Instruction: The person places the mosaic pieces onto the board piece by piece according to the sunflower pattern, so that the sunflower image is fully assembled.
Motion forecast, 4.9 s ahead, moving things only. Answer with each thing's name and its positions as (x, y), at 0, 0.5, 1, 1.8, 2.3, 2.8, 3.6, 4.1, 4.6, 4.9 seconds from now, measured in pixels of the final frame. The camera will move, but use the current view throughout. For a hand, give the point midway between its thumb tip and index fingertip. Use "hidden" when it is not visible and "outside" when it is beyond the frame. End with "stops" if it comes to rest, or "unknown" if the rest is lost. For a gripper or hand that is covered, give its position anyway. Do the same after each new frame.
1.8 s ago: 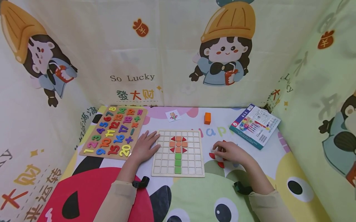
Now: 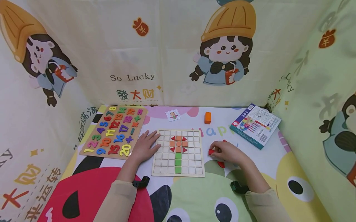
red quarter-circle mosaic piece: (211, 152) (198, 153) (186, 160) stops
red quarter-circle mosaic piece: hidden hidden (225, 157) (225, 157) (225, 157) (225, 157) (225, 157) (221, 155) (219, 149) (219, 149)
right hand: (211, 155) (197, 156) (185, 164) (184, 166) (183, 166) (205, 150) (225, 159) (220, 157) (219, 150) (219, 152)

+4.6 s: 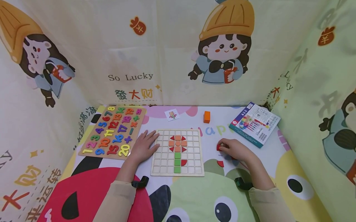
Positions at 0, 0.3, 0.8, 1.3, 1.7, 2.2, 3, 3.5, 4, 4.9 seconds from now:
red quarter-circle mosaic piece: (219, 148) (218, 148) (218, 149) (217, 148) (217, 149) (208, 147) (185, 155) stops
right hand: (219, 150) (218, 151) (218, 151) (217, 151) (218, 151) (210, 150) (185, 158) (185, 159) (185, 158) (228, 147)

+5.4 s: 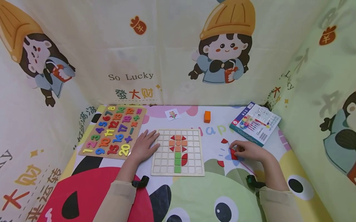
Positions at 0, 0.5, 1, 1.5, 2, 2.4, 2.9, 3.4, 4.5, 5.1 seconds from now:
red quarter-circle mosaic piece: (233, 151) (233, 151) (233, 149) (229, 147) (209, 147) (195, 151) (191, 154) stops
right hand: (233, 153) (233, 152) (234, 151) (228, 150) (208, 150) (194, 154) (189, 157) (187, 158) stops

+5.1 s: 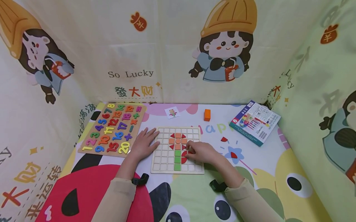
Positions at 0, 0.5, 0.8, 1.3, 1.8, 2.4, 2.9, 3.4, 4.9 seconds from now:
red quarter-circle mosaic piece: (221, 162) (221, 162) (221, 162) (221, 162) (220, 161) (215, 156) (198, 152) (181, 156) (171, 159)
right hand: (186, 156) (199, 150) (213, 154) (222, 163) (222, 163) (218, 159) (200, 155) (183, 159) (172, 162)

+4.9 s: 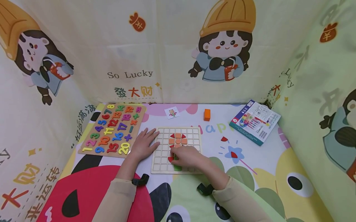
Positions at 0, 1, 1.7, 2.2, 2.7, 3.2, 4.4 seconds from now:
right hand: (172, 162) (220, 141) (227, 142) (225, 144) (222, 145) (222, 143) (219, 145)

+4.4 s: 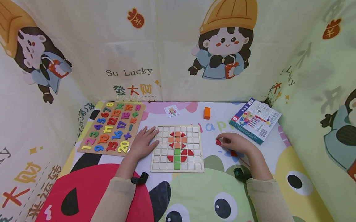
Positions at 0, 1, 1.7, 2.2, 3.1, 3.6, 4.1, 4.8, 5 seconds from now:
red quarter-circle mosaic piece: (218, 142) (203, 140) (179, 142) (172, 148) (170, 152) stops
right hand: (219, 144) (203, 142) (179, 149) (172, 151) (169, 154) (170, 152) (202, 144) (235, 151) (234, 152)

